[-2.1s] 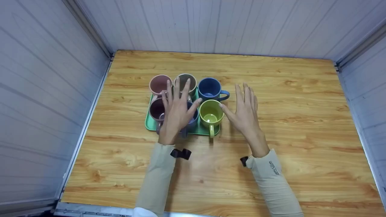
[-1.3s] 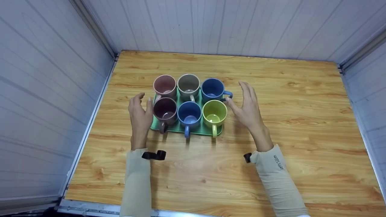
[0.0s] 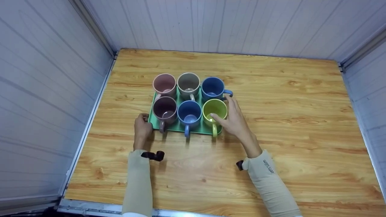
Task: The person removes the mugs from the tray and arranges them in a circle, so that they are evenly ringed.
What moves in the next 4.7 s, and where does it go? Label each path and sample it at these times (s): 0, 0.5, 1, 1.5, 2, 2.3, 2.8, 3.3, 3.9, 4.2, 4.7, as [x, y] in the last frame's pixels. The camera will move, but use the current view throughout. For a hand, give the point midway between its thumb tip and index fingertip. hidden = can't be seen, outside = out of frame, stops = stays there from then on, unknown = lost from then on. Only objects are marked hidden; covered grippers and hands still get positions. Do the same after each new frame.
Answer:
yellow-green mug: [214, 113] [214, 112] [214, 112] [218, 111] [240, 107] [255, 103] [273, 98] [275, 96] [274, 96] stops
right hand: [216, 103] [214, 108] [212, 109] [216, 109] [239, 104] [255, 98] [274, 92] [275, 92] [275, 91] [277, 90] [278, 88]

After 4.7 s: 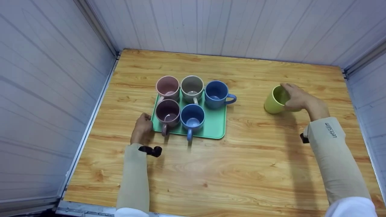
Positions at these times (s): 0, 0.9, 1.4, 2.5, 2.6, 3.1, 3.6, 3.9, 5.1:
blue mug: [217, 95] [217, 95] [217, 95] [216, 94] [216, 94] [221, 93] [230, 99] [238, 103] [274, 118]
right hand: [282, 93] [271, 86] [242, 87] [213, 91] [213, 91] [219, 90] [229, 97] [236, 100] [274, 114]

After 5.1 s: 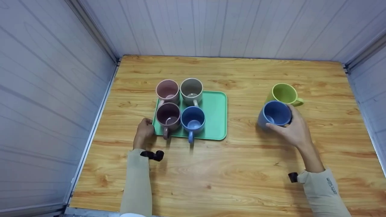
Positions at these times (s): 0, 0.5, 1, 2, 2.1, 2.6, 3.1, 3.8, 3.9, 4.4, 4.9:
blue mug: [275, 116] [286, 119] [290, 119] stops
right hand: [274, 113] [286, 116] [290, 116] [295, 115] [295, 115] [297, 114] [298, 113] [282, 102] [277, 102] [252, 103] [231, 107]

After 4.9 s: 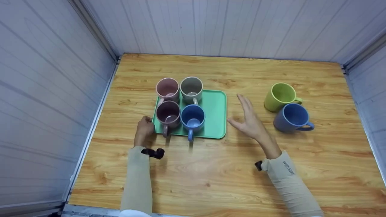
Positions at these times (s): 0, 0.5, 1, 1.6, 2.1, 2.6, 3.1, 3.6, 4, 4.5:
blue mug: [192, 118] [192, 118] [192, 118] [192, 118] [192, 118] [192, 118] [194, 119] [200, 119] [211, 121] [227, 122]
right hand: [230, 105] [210, 113] [201, 117] [195, 117] [193, 117] [193, 117] [194, 118] [201, 118] [213, 120] [228, 121]

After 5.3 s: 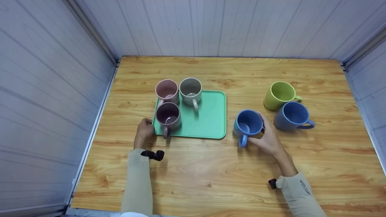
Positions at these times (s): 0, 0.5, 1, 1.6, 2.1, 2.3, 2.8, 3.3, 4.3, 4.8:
blue mug: [249, 124] [257, 127] [262, 127] [269, 130] [273, 132] [275, 133] [279, 135] stops
right hand: [251, 124] [259, 126] [264, 127] [271, 130] [277, 133] [279, 134] [282, 136] [285, 136] [288, 136] [292, 136]

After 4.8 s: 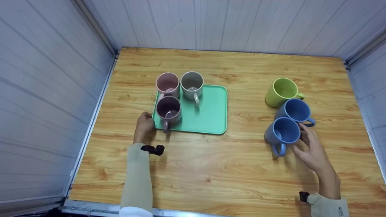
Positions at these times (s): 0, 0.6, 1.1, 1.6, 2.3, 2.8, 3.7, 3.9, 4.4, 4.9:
grey-beige mug: [192, 85] [192, 85] [192, 85] [192, 85] [192, 85] [192, 85] [193, 85] [194, 85] [200, 90] [210, 95]
right hand: [293, 133] [277, 116] [240, 105] [223, 97] [204, 86] [198, 83] [193, 82] [193, 83] [199, 87] [208, 92]

